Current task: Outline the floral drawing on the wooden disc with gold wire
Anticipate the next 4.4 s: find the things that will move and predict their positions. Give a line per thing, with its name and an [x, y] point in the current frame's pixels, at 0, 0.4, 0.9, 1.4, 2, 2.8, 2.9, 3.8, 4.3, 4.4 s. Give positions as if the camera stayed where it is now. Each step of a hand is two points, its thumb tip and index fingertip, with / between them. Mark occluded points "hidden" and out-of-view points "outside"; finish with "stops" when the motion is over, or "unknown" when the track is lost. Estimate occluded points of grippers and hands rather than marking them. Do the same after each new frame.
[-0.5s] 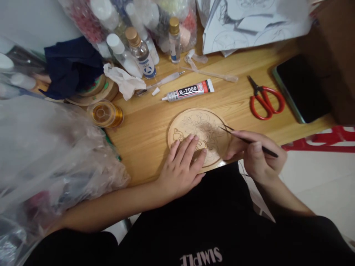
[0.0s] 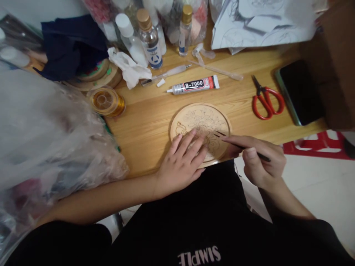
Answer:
black tweezers: [244, 147] [237, 147] [232, 146] [242, 142] [227, 148] [241, 123] [243, 123] [230, 151] [211, 138] [212, 135]
round wooden disc with floral drawing: [200, 135] [200, 135] [200, 134] [200, 133] [200, 132] [203, 137] [205, 142] [189, 146] [185, 140] [186, 139]
left hand: [203, 166]/[206, 147] [203, 167]/[206, 146] [203, 166]/[207, 145] [203, 166]/[206, 146] [203, 165]/[205, 148] [209, 168]/[206, 147] [200, 161]/[195, 149] [194, 162]/[183, 144] [200, 164]/[183, 140] [201, 164]/[183, 140]
right hand: [242, 149]/[225, 138] [237, 144]/[218, 141] [219, 142]/[214, 144] [222, 143]/[223, 134] [214, 149]/[209, 143] [225, 125]/[224, 121] [228, 126]/[227, 122] [216, 151]/[215, 146] [200, 140]/[194, 133] [200, 138]/[194, 130]

